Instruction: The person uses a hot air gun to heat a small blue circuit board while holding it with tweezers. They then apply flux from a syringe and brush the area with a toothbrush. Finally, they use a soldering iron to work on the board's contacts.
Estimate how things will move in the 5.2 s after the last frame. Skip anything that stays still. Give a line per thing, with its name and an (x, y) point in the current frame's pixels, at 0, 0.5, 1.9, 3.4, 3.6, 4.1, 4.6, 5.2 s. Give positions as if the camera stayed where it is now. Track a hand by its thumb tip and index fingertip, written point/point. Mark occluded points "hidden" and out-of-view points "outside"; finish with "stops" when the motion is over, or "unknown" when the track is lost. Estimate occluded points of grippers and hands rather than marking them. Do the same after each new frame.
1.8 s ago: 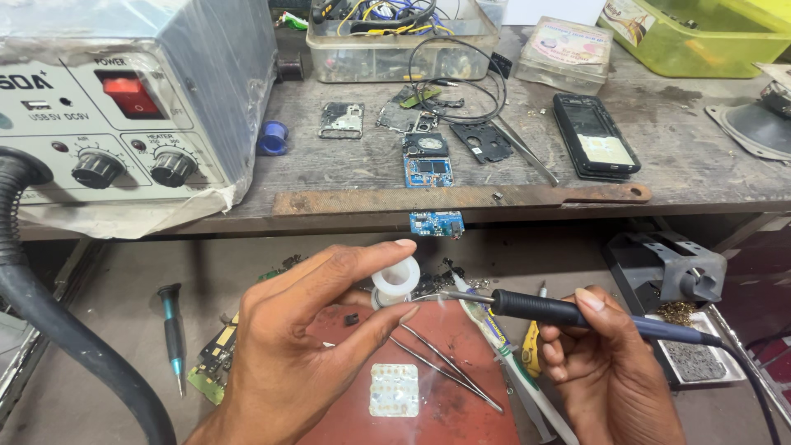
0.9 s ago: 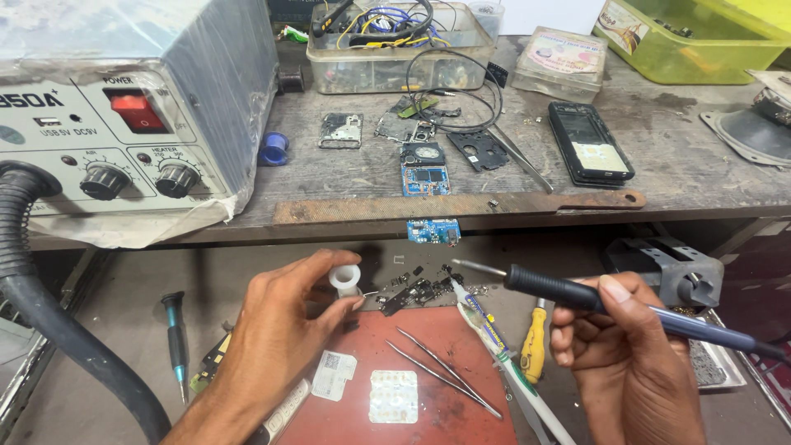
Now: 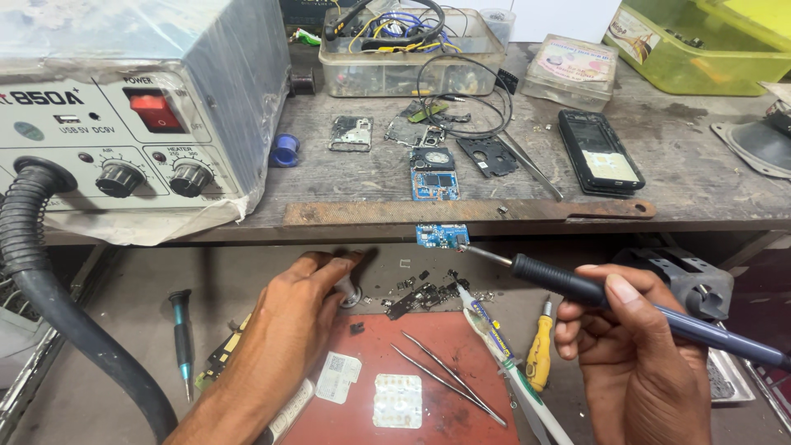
soldering iron with blue and black handle: (593, 293) (583, 288) (572, 297) (566, 321) (564, 321) (554, 338) (557, 343) (559, 343)
left hand: (339, 297)/(355, 255) (330, 305)/(355, 258) (393, 256)/(394, 224) (414, 298)/(412, 236) (417, 297)/(419, 239) (413, 304)/(418, 243) (414, 307)/(418, 244) (418, 309)/(419, 245)
right hand: (625, 286)/(589, 275) (610, 280)/(585, 273) (591, 297)/(590, 287) (581, 319)/(589, 307) (574, 324)/(590, 310) (561, 337)/(583, 325) (566, 351)/(580, 334) (568, 354)/(578, 337)

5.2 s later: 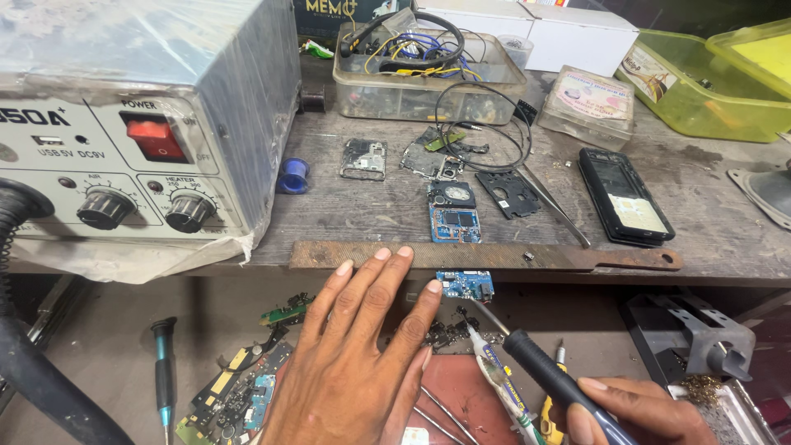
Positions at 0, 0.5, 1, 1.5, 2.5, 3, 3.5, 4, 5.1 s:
soldering iron with blue and black handle: (567, 389) (564, 393) (564, 388) (564, 385) (557, 387) (556, 388) (551, 391) stops

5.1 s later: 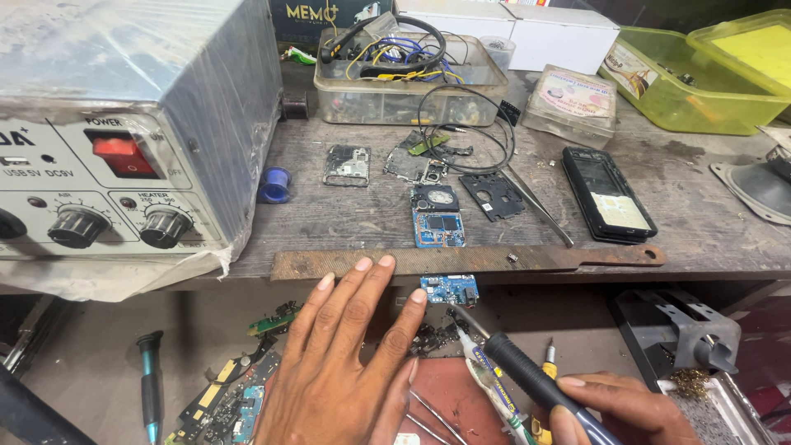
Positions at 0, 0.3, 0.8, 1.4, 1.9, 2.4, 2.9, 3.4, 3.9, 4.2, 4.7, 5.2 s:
soldering iron with blue and black handle: (543, 389) (541, 386) (535, 395) (539, 393) (575, 373) (551, 384) (549, 382) (551, 382) (553, 384) (551, 380) (544, 388) (545, 391)
right hand: (558, 404)/(581, 382) (557, 402)/(580, 380) (548, 407)/(573, 386) (554, 402)/(576, 379) (577, 371)/(593, 355) (550, 375)/(574, 361) (552, 377)/(571, 365) (558, 377)/(579, 367) (564, 377)/(587, 366) (558, 375)/(579, 362) (550, 381)/(567, 368) (548, 381)/(568, 367)

